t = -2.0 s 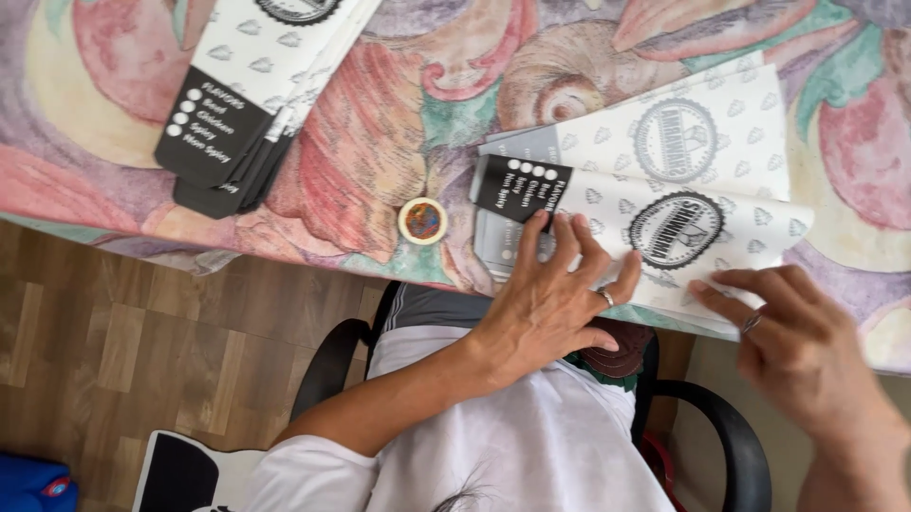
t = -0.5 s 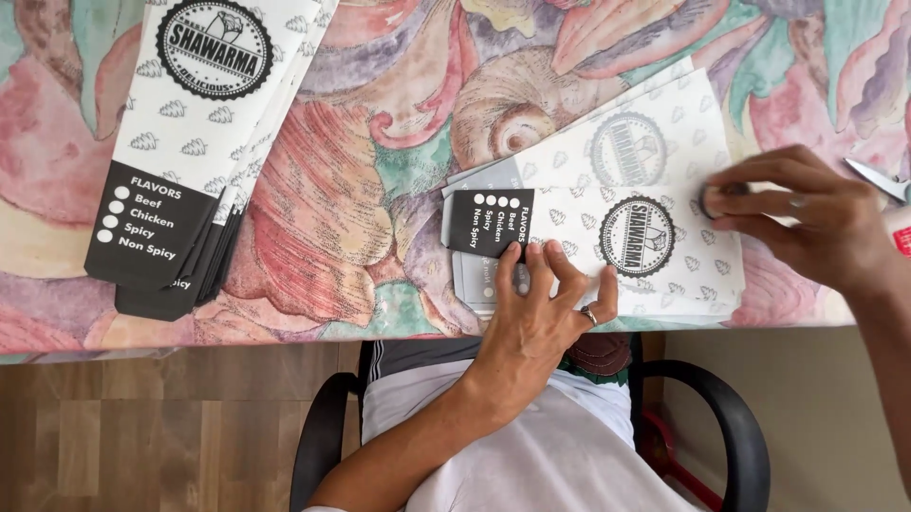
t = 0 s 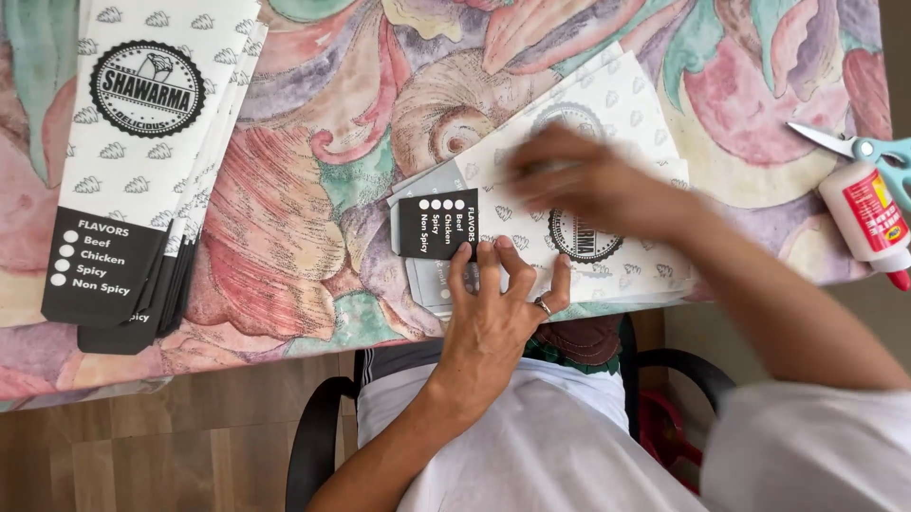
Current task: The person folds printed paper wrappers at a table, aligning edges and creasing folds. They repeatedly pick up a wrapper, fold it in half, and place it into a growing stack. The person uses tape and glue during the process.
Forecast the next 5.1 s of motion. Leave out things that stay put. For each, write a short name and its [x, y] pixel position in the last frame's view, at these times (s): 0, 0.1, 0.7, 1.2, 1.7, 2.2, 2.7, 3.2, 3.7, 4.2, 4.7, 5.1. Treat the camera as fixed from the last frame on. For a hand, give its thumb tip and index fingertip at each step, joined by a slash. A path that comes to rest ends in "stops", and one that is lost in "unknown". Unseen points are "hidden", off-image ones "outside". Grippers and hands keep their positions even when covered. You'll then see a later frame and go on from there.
small roll of tape: [662, 164] [661, 161] [659, 208] [658, 248] [675, 241] [727, 250] [705, 193] [682, 132] [682, 132] [682, 132] [669, 157] [659, 176]
folded black-and-white shawarma wrapper: [548, 235] [553, 229] [593, 252] [555, 227] [554, 227] [554, 227] [561, 250] [557, 227] [570, 225] [564, 227] [553, 245] [560, 228]
left hand: [505, 284]/[560, 262] [503, 280]/[560, 256] [509, 288]/[564, 258] [508, 279]/[569, 256] [514, 279]/[584, 258] [516, 276]/[584, 257] [518, 284]/[584, 261] [508, 274]/[588, 262] [515, 278]/[584, 257] [519, 277]/[602, 261] [523, 283]/[596, 263] [527, 279]/[598, 261]
right hand: [528, 206]/[518, 201] [665, 184]/[658, 163] [411, 240]/[400, 229] [666, 268]/[660, 247] [679, 270]/[676, 244] [718, 270]/[731, 243] [463, 231]/[451, 210] [685, 254]/[685, 247] [685, 285]/[682, 274] [694, 213]/[709, 195] [524, 218]/[514, 205] [666, 200]/[654, 178]

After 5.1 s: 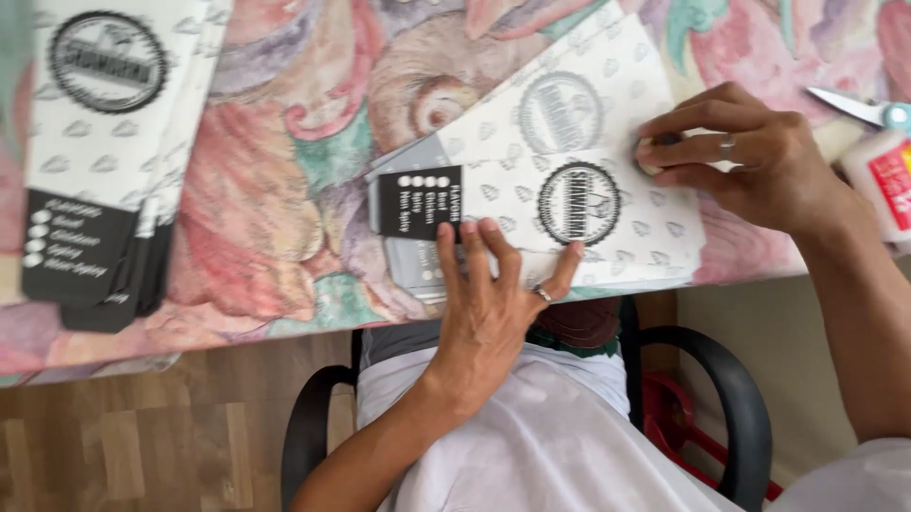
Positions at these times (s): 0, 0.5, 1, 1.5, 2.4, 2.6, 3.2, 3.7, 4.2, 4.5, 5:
small roll of tape: [651, 154] [704, 141] [747, 131] [761, 140] [765, 142] [763, 141] [764, 143] [778, 144] stops
folded black-and-white shawarma wrapper: [541, 210] [535, 251] [532, 235] [92, 151] [95, 152] outside [98, 174] [135, 147] [143, 184] stops
unfolded grey-and-white shawarma wrapper: [527, 139] [527, 139] [527, 139] [527, 139] [527, 139] [527, 139] [527, 139] [527, 139] [527, 139] [568, 193] [569, 192]
left hand: [508, 264]/[578, 246] [571, 327]/[579, 244] [513, 237]/[595, 240] [37, 139]/[39, 140] [136, 166]/[87, 151] outside [171, 210]/[137, 154] [193, 197]/[149, 138] [291, 202]/[187, 141] [494, 296]/[481, 289] [500, 301]/[486, 289]
right hand: [656, 180]/[643, 155] [439, 208]/[406, 203] [737, 150]/[738, 121] [750, 158]/[757, 123] [753, 163]/[760, 123] [750, 161]/[756, 124] [751, 159]/[757, 121] [759, 155]/[780, 122] [620, 297]/[624, 270] [608, 294]/[616, 272] [616, 290]/[621, 276]

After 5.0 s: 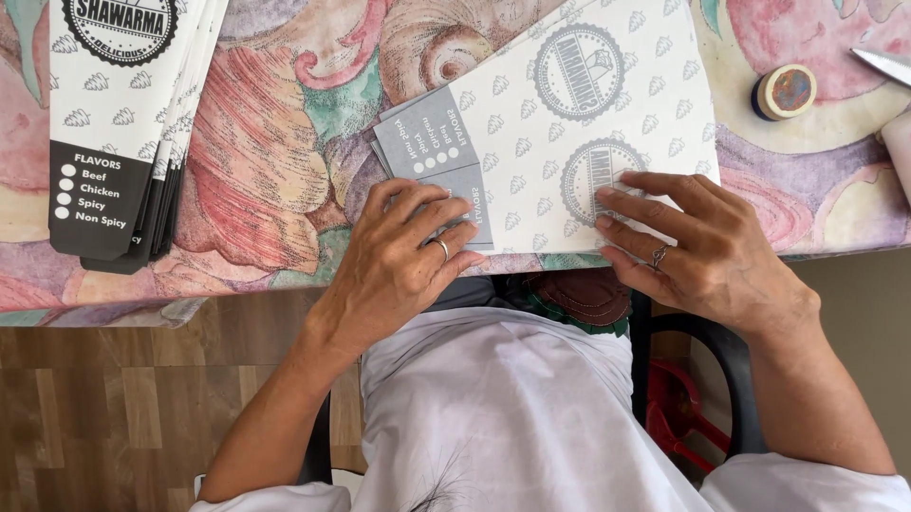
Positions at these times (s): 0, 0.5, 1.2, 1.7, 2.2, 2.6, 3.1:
left hand: [483, 248]/[468, 234] [480, 248]/[467, 231] [481, 249]/[467, 229] [472, 231]/[462, 227] [462, 222]/[452, 229] [427, 236]/[417, 234] [432, 241]/[412, 231]
right hand: [603, 241]/[608, 227] [606, 241]/[604, 223] [610, 228]/[607, 224] [519, 235]/[523, 228] [499, 229]/[500, 231] [508, 230]/[503, 229] [498, 237]/[503, 229]

